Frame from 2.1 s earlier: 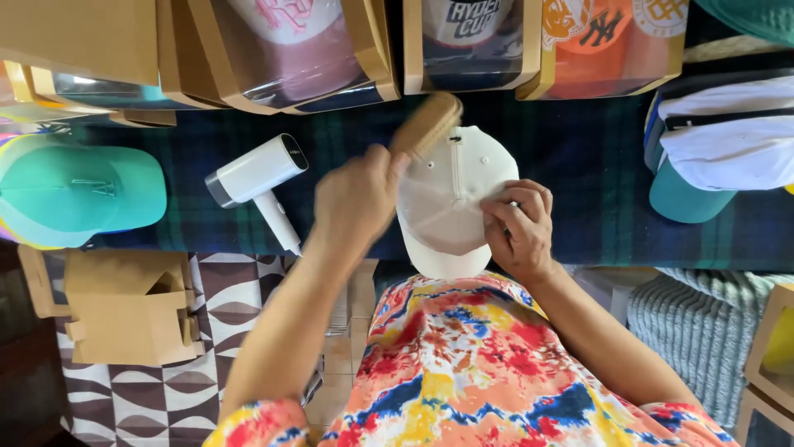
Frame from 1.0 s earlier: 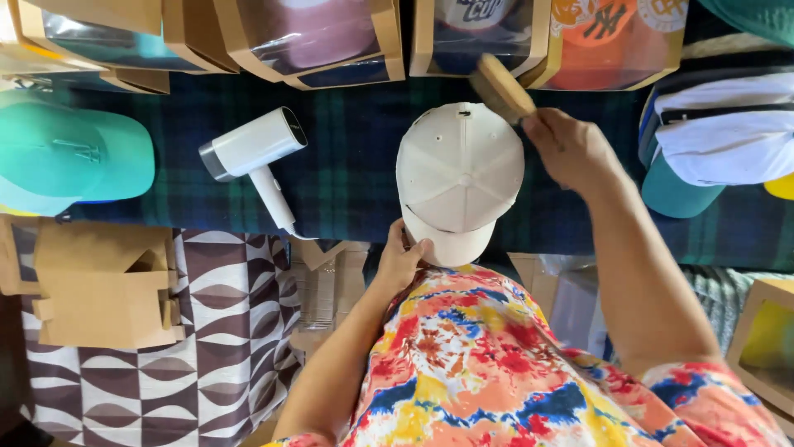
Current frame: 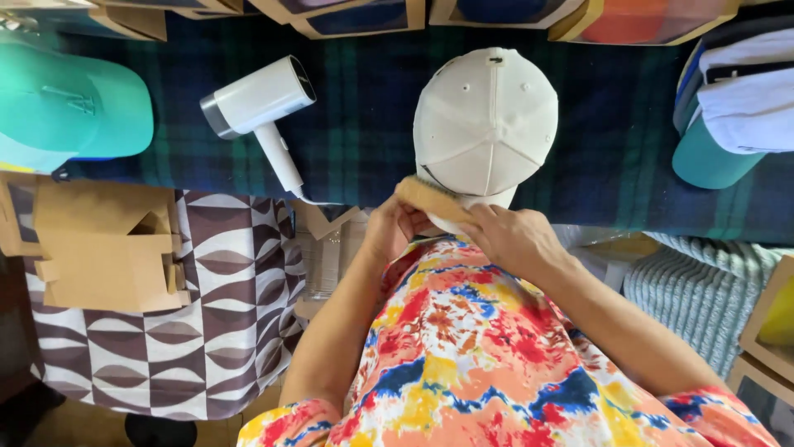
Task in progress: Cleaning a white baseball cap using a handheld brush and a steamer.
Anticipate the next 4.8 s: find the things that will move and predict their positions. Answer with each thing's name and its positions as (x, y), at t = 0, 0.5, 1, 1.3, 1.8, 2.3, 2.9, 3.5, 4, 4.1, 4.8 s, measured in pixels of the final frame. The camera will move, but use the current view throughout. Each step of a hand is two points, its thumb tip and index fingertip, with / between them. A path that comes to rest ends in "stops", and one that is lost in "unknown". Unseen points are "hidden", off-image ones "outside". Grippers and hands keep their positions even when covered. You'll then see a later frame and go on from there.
white baseball cap: (485, 134) (475, 137) (473, 139) (473, 140) (476, 140) (407, 112) (360, 89) (527, 145) (542, 155) (537, 158) (517, 151)
wooden handheld brush: (442, 206) (526, 215) (593, 187) (574, 101) (592, 96) (610, 84) stops
left hand: (404, 189)/(425, 194) (420, 191)/(422, 191) (420, 190)/(420, 194) (420, 188)/(422, 193) (409, 158)/(402, 145) (335, 115)/(337, 93) (286, 104)/(286, 89) (457, 122)/(490, 130) (450, 153)/(446, 140) (482, 181)/(470, 153) (453, 156)/(451, 140)
right hand: (465, 227)/(473, 217) (556, 224)/(558, 221) (599, 219)/(605, 218) (572, 141)/(554, 152) (563, 124)/(568, 106) (481, 72)/(456, 76) (425, 50)/(430, 53) (635, 120)/(619, 95) (550, 148)/(539, 126) (532, 162)/(524, 144) (621, 158)/(624, 147)

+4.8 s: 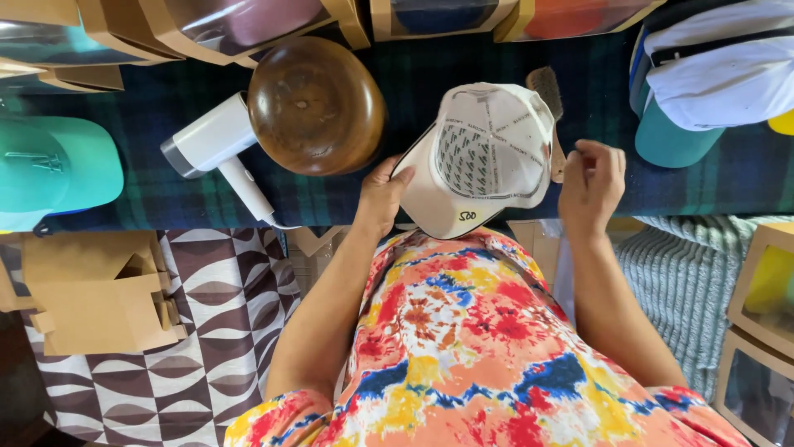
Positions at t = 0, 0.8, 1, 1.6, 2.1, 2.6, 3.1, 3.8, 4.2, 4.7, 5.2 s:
white baseball cap: (478, 159) (489, 149) (482, 170) (496, 172) (490, 170) (491, 170) (494, 173) (489, 172) (490, 175) (488, 175) (501, 169)
wooden handheld brush: (548, 109) (454, 190) (449, 126) (439, 204) (454, 124) (438, 159) (464, 169) (474, 145) (493, 122) (485, 132) (445, 195)
left hand: (416, 170)/(413, 155) (431, 190)/(423, 174) (436, 203)/(427, 187) (438, 201)/(429, 189) (439, 200)/(432, 188) (439, 200)/(434, 193) (433, 202)/(430, 194) (439, 198)/(434, 183) (436, 200)/(432, 185) (437, 198)/(431, 185) (443, 204)/(435, 194)
right hand: (579, 156)/(579, 146) (499, 209)/(490, 206) (491, 155)/(494, 154) (473, 202)/(482, 205) (473, 140)/(482, 164) (466, 168)/(474, 166) (481, 182)/(497, 190) (493, 166)/(503, 174) (500, 150)/(508, 170) (494, 162)/(504, 154) (463, 195)/(492, 196)

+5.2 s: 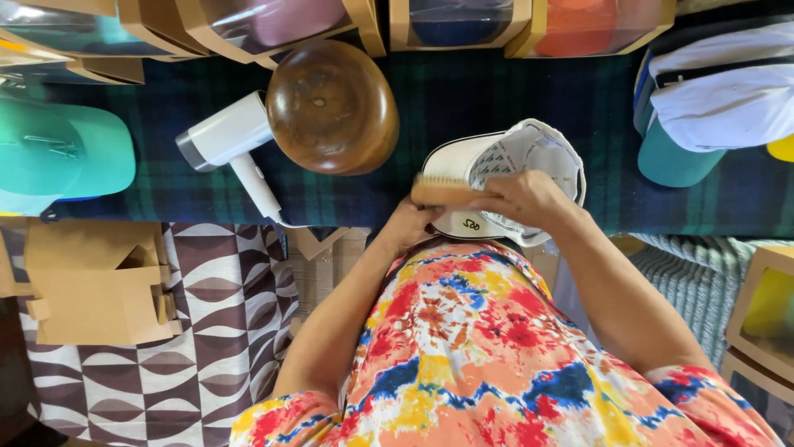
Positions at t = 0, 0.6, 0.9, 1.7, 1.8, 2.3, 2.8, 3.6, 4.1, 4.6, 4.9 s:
wooden handheld brush: (452, 194) (446, 197) (443, 196) (457, 150) (438, 195) (467, 178) (494, 134) (489, 138) (457, 204) (450, 185) (446, 189)
right hand: (467, 200)/(494, 202) (462, 206)/(488, 204) (464, 210)/(488, 204) (477, 172)/(489, 187) (456, 203)/(484, 204) (484, 196)/(499, 203) (501, 161)/(510, 171) (494, 166)/(504, 179) (471, 199)/(492, 209) (474, 197)/(487, 190) (467, 197)/(489, 199)

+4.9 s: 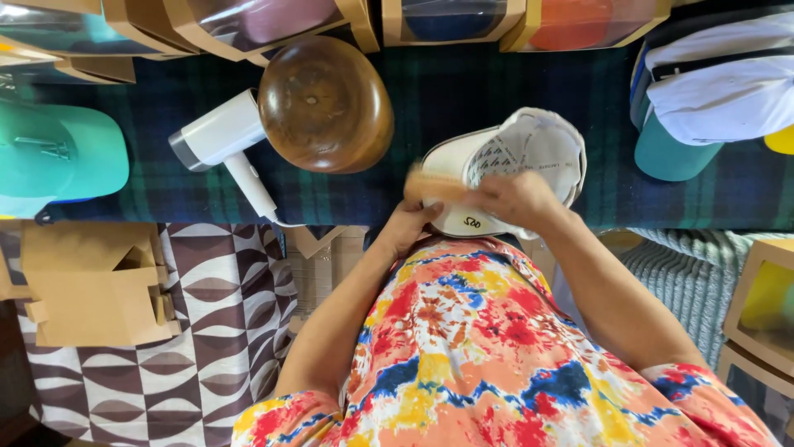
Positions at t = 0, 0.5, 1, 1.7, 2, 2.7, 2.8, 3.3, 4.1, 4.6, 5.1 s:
white baseball cap: (504, 170) (496, 176) (495, 179) (500, 179) (472, 116) (474, 129) (472, 123) (477, 131) (487, 143) (488, 138) (479, 135)
wooden handheld brush: (444, 189) (484, 124) (476, 149) (480, 140) (536, 131) (541, 156) (474, 217) (547, 171) (540, 146) (554, 147) (514, 170)
left hand: (443, 205)/(439, 201) (445, 205)/(442, 194) (441, 202)/(438, 190) (449, 174)/(451, 158) (451, 178)/(439, 159) (452, 176)/(444, 178) (444, 168)/(434, 170) (446, 179)/(434, 175) (457, 194)/(446, 190) (458, 188)/(448, 189) (452, 189)/(440, 184)
right hand: (465, 196)/(487, 198) (489, 154)/(507, 170) (492, 174)/(507, 175) (496, 160)/(513, 165) (540, 160)/(545, 187) (540, 184)/(544, 205) (494, 232)/(509, 233) (545, 200)/(558, 219) (544, 173)/(563, 182) (561, 175)/(580, 183) (534, 196)/(545, 201)

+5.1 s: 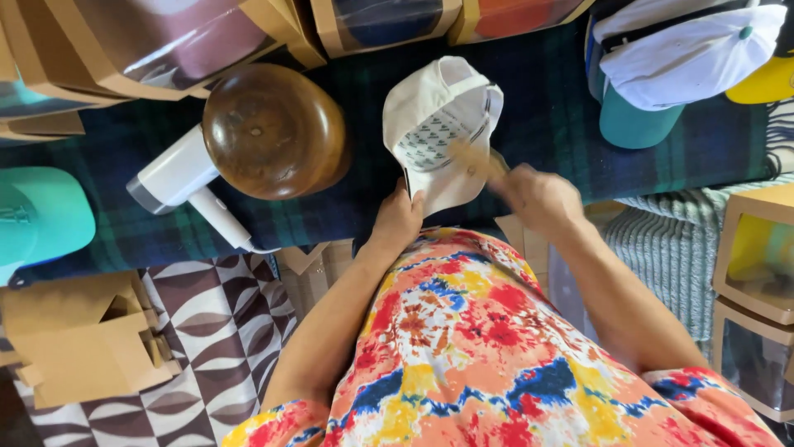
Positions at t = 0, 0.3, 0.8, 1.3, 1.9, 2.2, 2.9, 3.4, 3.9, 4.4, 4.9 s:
white baseball cap: (442, 132) (443, 128) (447, 135) (442, 133) (447, 137) (447, 137) (426, 116) (444, 123) (444, 139) (450, 135) (455, 150)
wooden handheld brush: (481, 163) (466, 159) (431, 169) (487, 145) (473, 147) (514, 115) (524, 159) (454, 222) (526, 143) (455, 225) (440, 177)
left hand: (422, 191)/(411, 186) (429, 193)/(422, 190) (424, 191)/(414, 178) (426, 194)/(416, 191) (425, 197)/(413, 189) (421, 189)/(412, 188) (410, 173)/(405, 185) (412, 171)/(404, 184) (415, 189)/(404, 200) (418, 185)/(407, 197) (439, 210)/(434, 213)
right hand: (504, 186)/(517, 189) (483, 188)/(498, 186) (446, 190)/(451, 187) (502, 170)/(517, 174) (496, 186)/(505, 188) (523, 151)/(541, 155) (533, 188)/(547, 188) (477, 233)/(492, 231) (532, 171)/(552, 177) (478, 235)/(494, 233) (465, 207)/(467, 184)

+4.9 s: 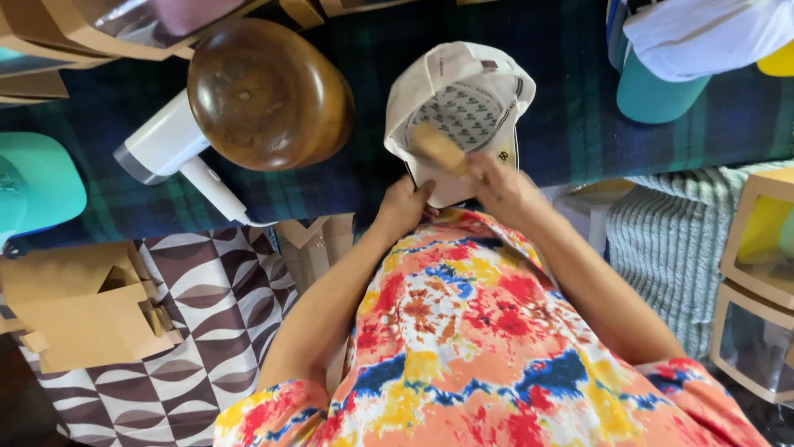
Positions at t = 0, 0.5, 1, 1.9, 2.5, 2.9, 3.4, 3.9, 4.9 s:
white baseball cap: (459, 122) (471, 124) (457, 127) (463, 119) (458, 126) (468, 120) (446, 116) (456, 110) (453, 96)
wooden handheld brush: (442, 150) (476, 141) (431, 153) (433, 130) (490, 113) (457, 114) (467, 131) (513, 98) (519, 150)
left hand: (440, 186)/(435, 189) (434, 181)/(428, 188) (429, 188)/(426, 194) (440, 184)/(432, 189) (426, 176)/(418, 178) (424, 172)/(419, 176) (417, 177)/(409, 179) (427, 172)/(417, 176) (415, 147)/(414, 159)
right hand: (467, 183)/(471, 159) (485, 169)/(483, 140) (458, 181)/(449, 161) (463, 161)/(453, 142) (505, 145)/(501, 124) (485, 150)/(480, 128) (489, 165)/(488, 148) (528, 132)/(534, 119) (526, 179)/(543, 191)

